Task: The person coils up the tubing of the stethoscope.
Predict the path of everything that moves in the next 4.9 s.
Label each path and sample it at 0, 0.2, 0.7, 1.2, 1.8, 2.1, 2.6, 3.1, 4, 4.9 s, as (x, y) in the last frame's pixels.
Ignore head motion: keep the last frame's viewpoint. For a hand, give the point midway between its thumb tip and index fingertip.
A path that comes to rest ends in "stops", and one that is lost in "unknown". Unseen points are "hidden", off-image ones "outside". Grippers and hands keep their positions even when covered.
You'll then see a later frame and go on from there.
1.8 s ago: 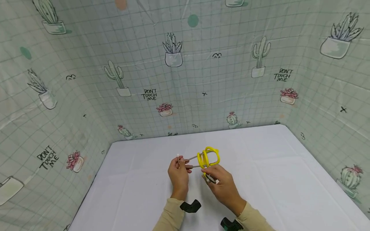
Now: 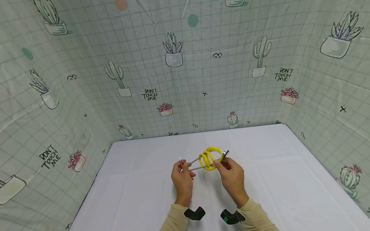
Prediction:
yellow stethoscope: (206, 160) (207, 161) (207, 160) (208, 161) (208, 161) (209, 161) (210, 161) (213, 163) (212, 167) (213, 168)
left hand: (188, 161) (190, 161) (190, 162) (191, 162) (191, 162) (192, 163) (195, 163) (198, 165) stops
right hand: (216, 160) (216, 161) (217, 166) (218, 168) (216, 167) (216, 166) (219, 164) (223, 163) (225, 160) (226, 161)

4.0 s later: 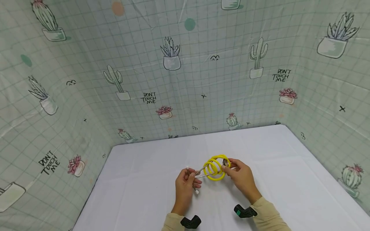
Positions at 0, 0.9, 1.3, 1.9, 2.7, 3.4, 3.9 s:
left hand: (196, 171) (196, 169) (198, 167) (197, 167) (192, 160) (192, 161) (194, 163)

